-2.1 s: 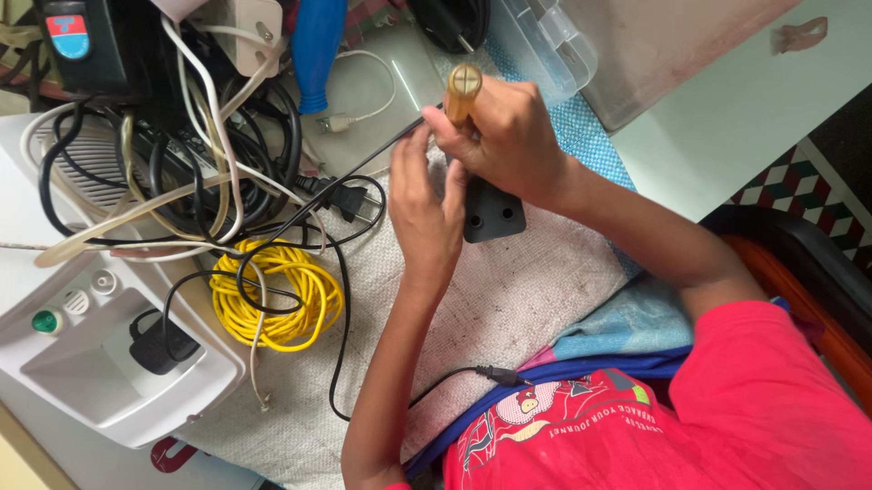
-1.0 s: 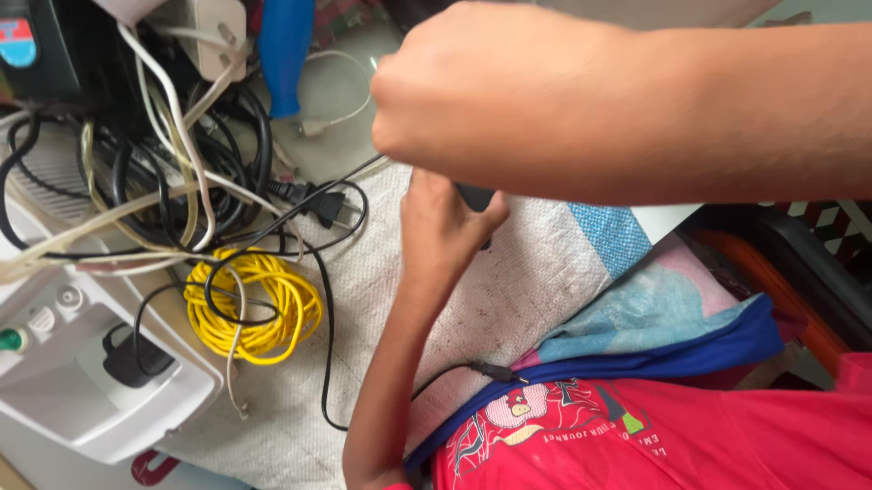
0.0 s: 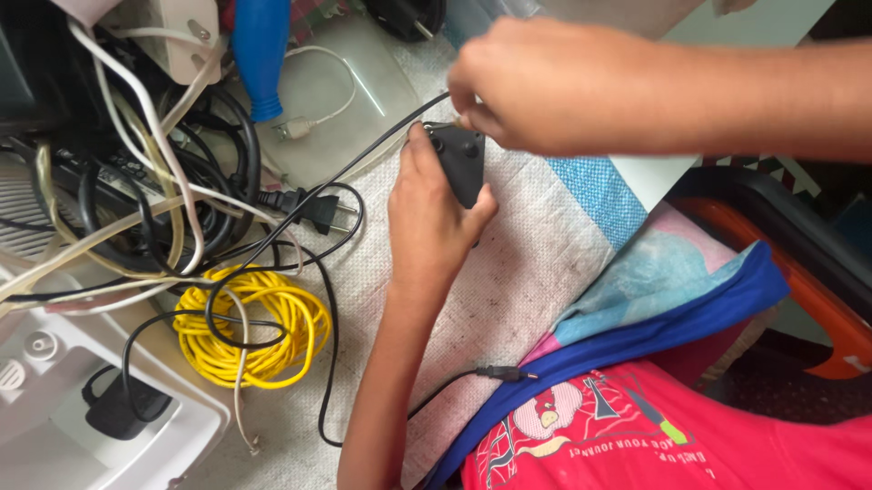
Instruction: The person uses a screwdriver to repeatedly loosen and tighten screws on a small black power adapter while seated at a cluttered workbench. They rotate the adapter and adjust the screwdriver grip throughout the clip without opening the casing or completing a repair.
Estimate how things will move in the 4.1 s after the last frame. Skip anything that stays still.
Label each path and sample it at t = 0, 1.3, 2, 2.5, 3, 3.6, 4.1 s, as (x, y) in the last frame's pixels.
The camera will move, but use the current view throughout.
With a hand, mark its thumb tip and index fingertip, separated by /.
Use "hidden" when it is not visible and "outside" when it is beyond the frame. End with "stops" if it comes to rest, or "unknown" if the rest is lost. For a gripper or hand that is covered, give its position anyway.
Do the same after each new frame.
small black power adapter with cord: (461, 166) (432, 200) (424, 196) (459, 207) (470, 205) stops
amber-handled screwdriver: (466, 118) hidden hidden (475, 135) (483, 154) (487, 172) (487, 173)
left hand: (489, 186)/(415, 119) (459, 213)/(395, 138) (457, 203)/(403, 154) (473, 202)/(404, 155) (478, 190)/(417, 155) (485, 188)/(421, 166) (489, 189)/(424, 164)
right hand: (466, 122)/(466, 113) (473, 150)/(478, 135) (424, 118)/(427, 108) (506, 155)/(444, 142) (511, 174)/(464, 157) (520, 193)/(472, 173) (519, 196)/(470, 175)

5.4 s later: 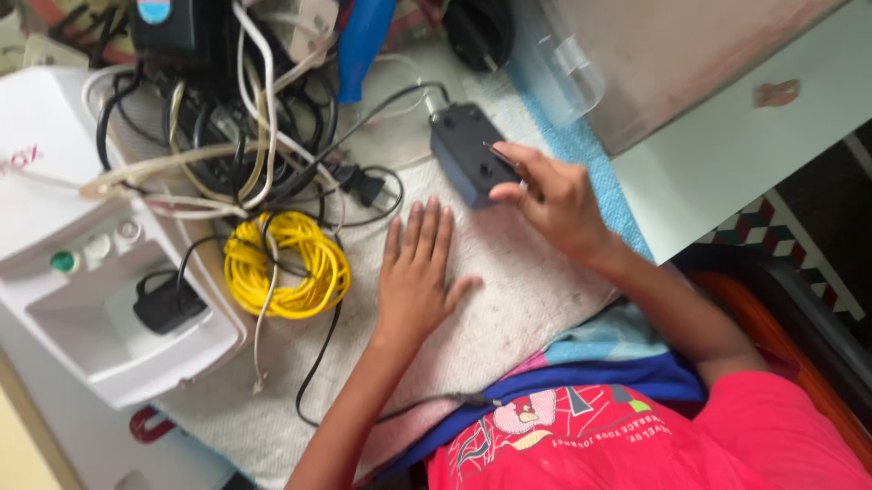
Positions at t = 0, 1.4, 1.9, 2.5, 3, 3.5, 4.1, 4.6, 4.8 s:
small black power adapter with cord: (473, 155) (493, 163) (512, 178) (514, 175) (513, 179) (513, 150) (486, 201) (464, 269) (458, 267)
amber-handled screwdriver: (520, 171) (504, 141) (498, 139) (500, 143) hidden hidden (570, 122) (604, 158) (568, 172)
left hand: (480, 275)/(443, 206) (519, 216)/(435, 109) (537, 231)/(466, 127) (540, 229)/(463, 127) (541, 218)/(462, 116) (535, 208)/(478, 79) (465, 223)/(487, 141) (477, 291)/(451, 247) (473, 293)/(441, 239)
right hand: (487, 194)/(500, 141) (530, 163)/(504, 143) (538, 162)/(505, 141) (554, 167)/(514, 145) (525, 144)/(522, 137) (505, 104)/(502, 111) (597, 155)/(587, 124) (620, 144)/(615, 133) (579, 162)/(556, 123)

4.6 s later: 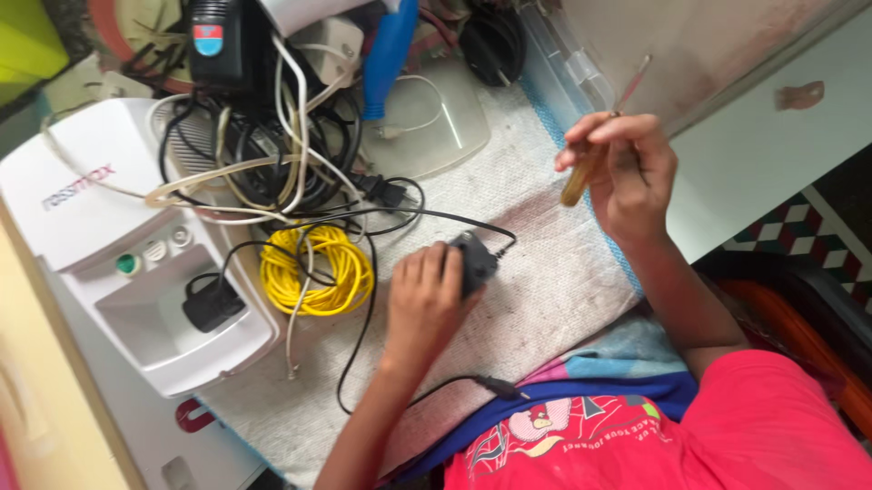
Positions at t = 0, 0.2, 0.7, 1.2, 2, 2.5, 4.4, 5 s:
small black power adapter with cord: (467, 265) (464, 265) (450, 242) (454, 207) (432, 202) (411, 136) (464, 197) (470, 190)
amber-handled screwdriver: (594, 152) (563, 168) (501, 193) (499, 184) (482, 112) (465, 134) (597, 153) (569, 161)
left hand: (481, 288)/(453, 244) (479, 291)/(447, 237) (451, 242)/(453, 225) (450, 223)/(450, 204) (438, 240)/(404, 173) (422, 166)/(386, 116) (464, 234)/(445, 193) (469, 215)/(461, 168)
right hand: (610, 139)/(603, 128) (573, 158)/(549, 122) (469, 183)/(485, 161) (476, 177)/(477, 164) (447, 139)/(433, 127) (446, 132)/(438, 110) (551, 128)/(551, 124) (504, 180)/(514, 176)

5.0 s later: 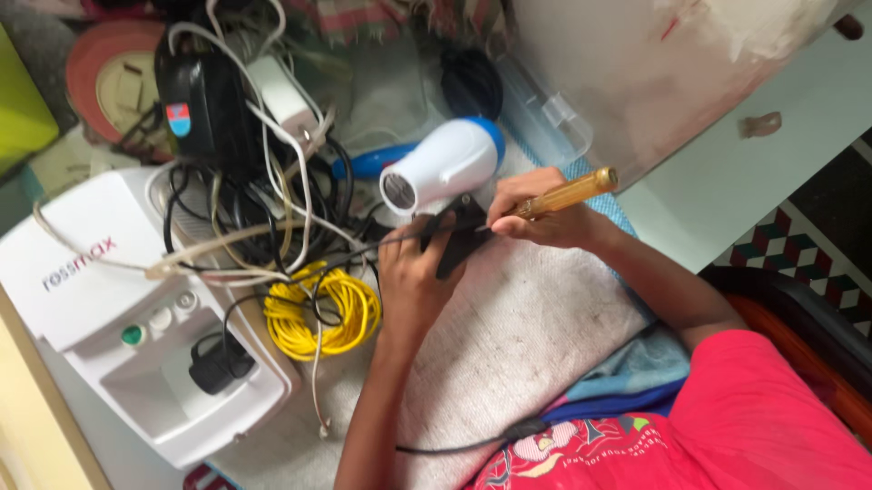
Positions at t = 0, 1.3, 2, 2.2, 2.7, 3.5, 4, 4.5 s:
small black power adapter with cord: (458, 234) (451, 313) (459, 310) (475, 298) (449, 257) (246, 310) (706, 251) (655, 262)
amber-handled screwdriver: (548, 201) (522, 151) outside (382, 71) (520, 268) (522, 271) (487, 171) (296, 174)
blue and white hair dryer: (439, 163) (436, 136) (94, 258) stops
left hand: (459, 257)/(447, 214) (467, 344)/(435, 325) (490, 319)/(462, 287) (514, 318)/(451, 272) (457, 275)/(424, 234) (364, 373)/(112, 358) (693, 326)/(681, 253) (659, 320)/(626, 258)
right hand: (490, 223)/(498, 219) (474, 187)/(495, 111) outside (257, 35)/(295, 19) (477, 254)/(497, 241) (462, 269)/(469, 240) (371, 138)/(387, 138) outside/(467, 11)

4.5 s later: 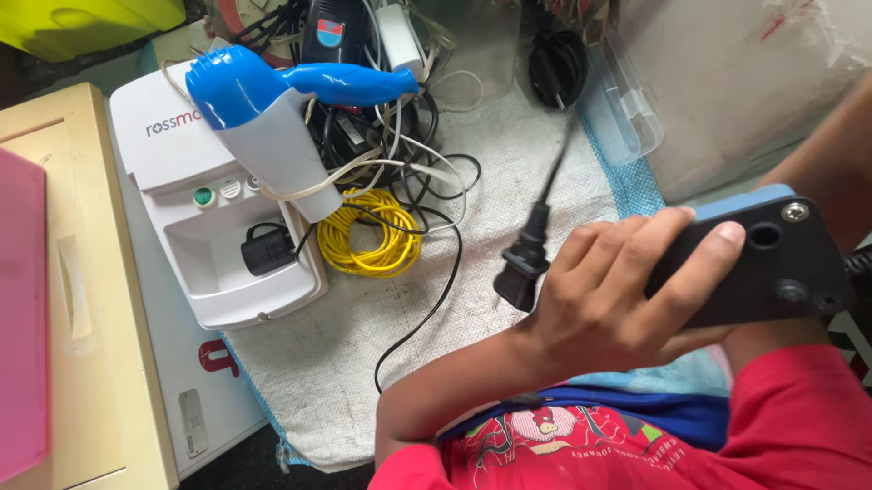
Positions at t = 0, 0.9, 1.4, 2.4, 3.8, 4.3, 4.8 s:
small black power adapter with cord: (743, 263) (389, 144) (574, 195) (550, 244) (567, 256) (569, 256) (561, 218)
amber-handled screwdriver: (436, 89) outside (744, 209) (691, 217) (624, 220) (628, 219) (599, 172)
left hand: (722, 323)/(720, 246) (447, 158)/(328, 117) (569, 222)/(564, 164) (579, 237)/(551, 188) (573, 271)/(569, 212) (567, 276)/(573, 219) (563, 246)/(564, 193)
right hand: outside outside (683, 169)/(632, 171) (642, 222)/(616, 208) (585, 204)/(604, 216) (590, 233)/(599, 225) (573, 195)/(580, 192)

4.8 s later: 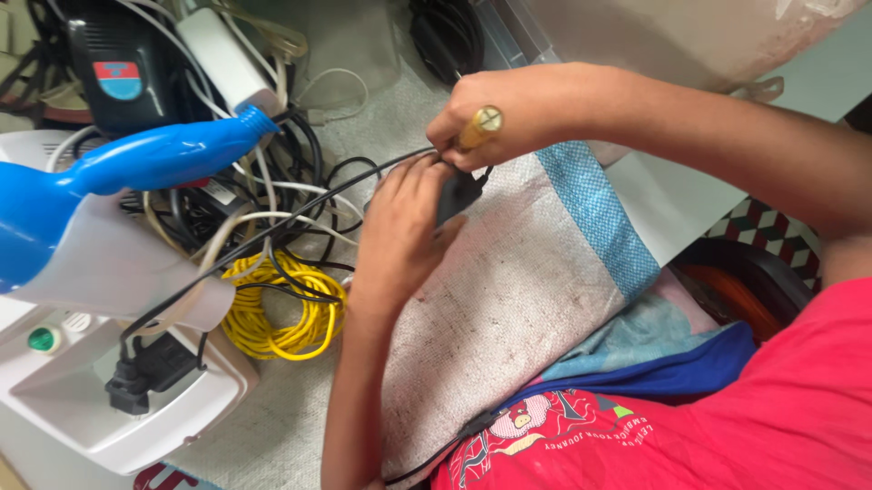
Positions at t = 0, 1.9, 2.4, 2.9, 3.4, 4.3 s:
amber-handled screwdriver: (476, 131) (461, 102) hidden hidden hidden (456, 157)
left hand: (466, 224)/(445, 169) (457, 156)/(448, 151) (448, 155)/(439, 156) (496, 208)/(435, 188) (490, 200)/(430, 191) (485, 187)/(419, 193)
right hand: (456, 166)/(464, 159) (475, 109)/(484, 34) (468, 123)/(477, 102) (488, 162)/(484, 155) (498, 180)/(488, 170) (474, 150)/(477, 153)

